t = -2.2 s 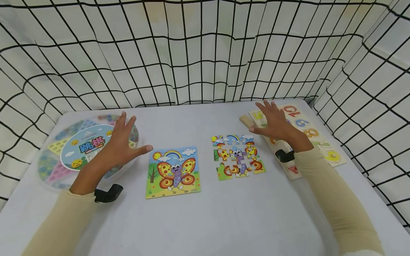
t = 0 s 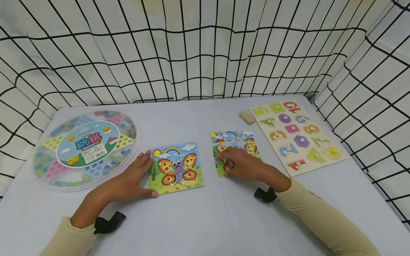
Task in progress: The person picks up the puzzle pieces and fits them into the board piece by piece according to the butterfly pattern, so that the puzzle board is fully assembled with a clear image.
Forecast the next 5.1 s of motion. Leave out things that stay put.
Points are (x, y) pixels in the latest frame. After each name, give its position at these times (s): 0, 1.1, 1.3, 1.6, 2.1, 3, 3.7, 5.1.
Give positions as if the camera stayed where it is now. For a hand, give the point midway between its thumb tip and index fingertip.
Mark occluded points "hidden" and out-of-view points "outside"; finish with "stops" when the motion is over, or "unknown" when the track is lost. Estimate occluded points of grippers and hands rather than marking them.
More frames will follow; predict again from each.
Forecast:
green corner puzzle piece with grass and wing edge: (222, 170) (221, 172) (215, 168) (205, 170) (184, 171) (164, 179) (160, 181) (161, 181)
right hand: (212, 167) (211, 165) (206, 160) (197, 161) (176, 162) (157, 168) (152, 171) (156, 167)

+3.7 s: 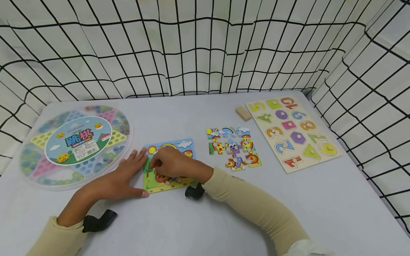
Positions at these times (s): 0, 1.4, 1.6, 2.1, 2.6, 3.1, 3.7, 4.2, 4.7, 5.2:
right hand: (146, 169) (150, 165) (157, 159) (177, 152) (193, 152) (207, 153) (221, 155) (229, 156) (228, 159) (225, 165)

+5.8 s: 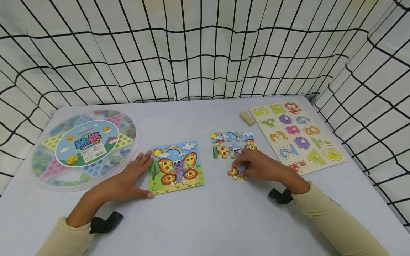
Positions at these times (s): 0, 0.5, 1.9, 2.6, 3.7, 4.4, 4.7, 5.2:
puzzle piece with purple butterfly lower body: (238, 172) (236, 171) (208, 170) (191, 175) (178, 178) stops
right hand: (229, 170) (226, 167) (199, 167) (185, 172) (166, 175) stops

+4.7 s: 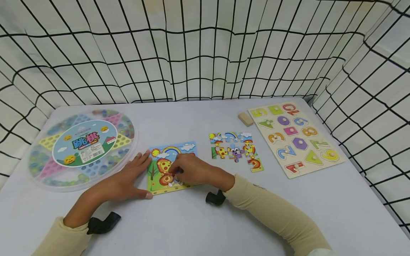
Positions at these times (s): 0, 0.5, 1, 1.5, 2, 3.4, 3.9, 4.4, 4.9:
right hand: (164, 175) (164, 175) (163, 175) (163, 174) (175, 162) (220, 151) (225, 156) (237, 158) (246, 157)

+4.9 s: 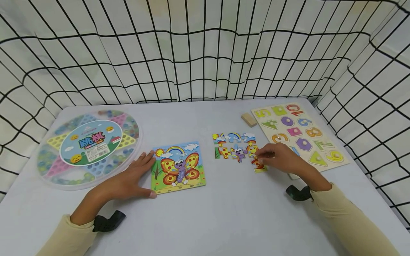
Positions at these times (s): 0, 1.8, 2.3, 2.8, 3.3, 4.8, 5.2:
corner puzzle piece with red-orange lower wing: (259, 165) (259, 167) (255, 163) (249, 160) (240, 158) (211, 172) (209, 173)
right hand: (249, 158) (250, 159) (246, 156) (239, 153) (230, 150) (200, 166) (197, 167)

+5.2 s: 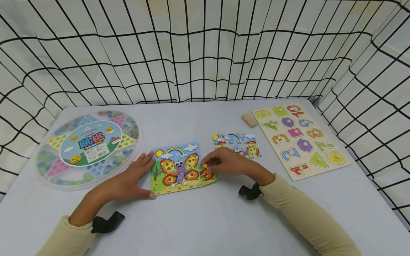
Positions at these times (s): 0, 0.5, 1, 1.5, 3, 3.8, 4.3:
corner puzzle piece with red-orange lower wing: (209, 174) (203, 173) (197, 172) (192, 174) (192, 177) stops
right hand: (197, 168) (193, 166) (189, 166) (182, 167) (183, 171) (189, 155) (206, 152)

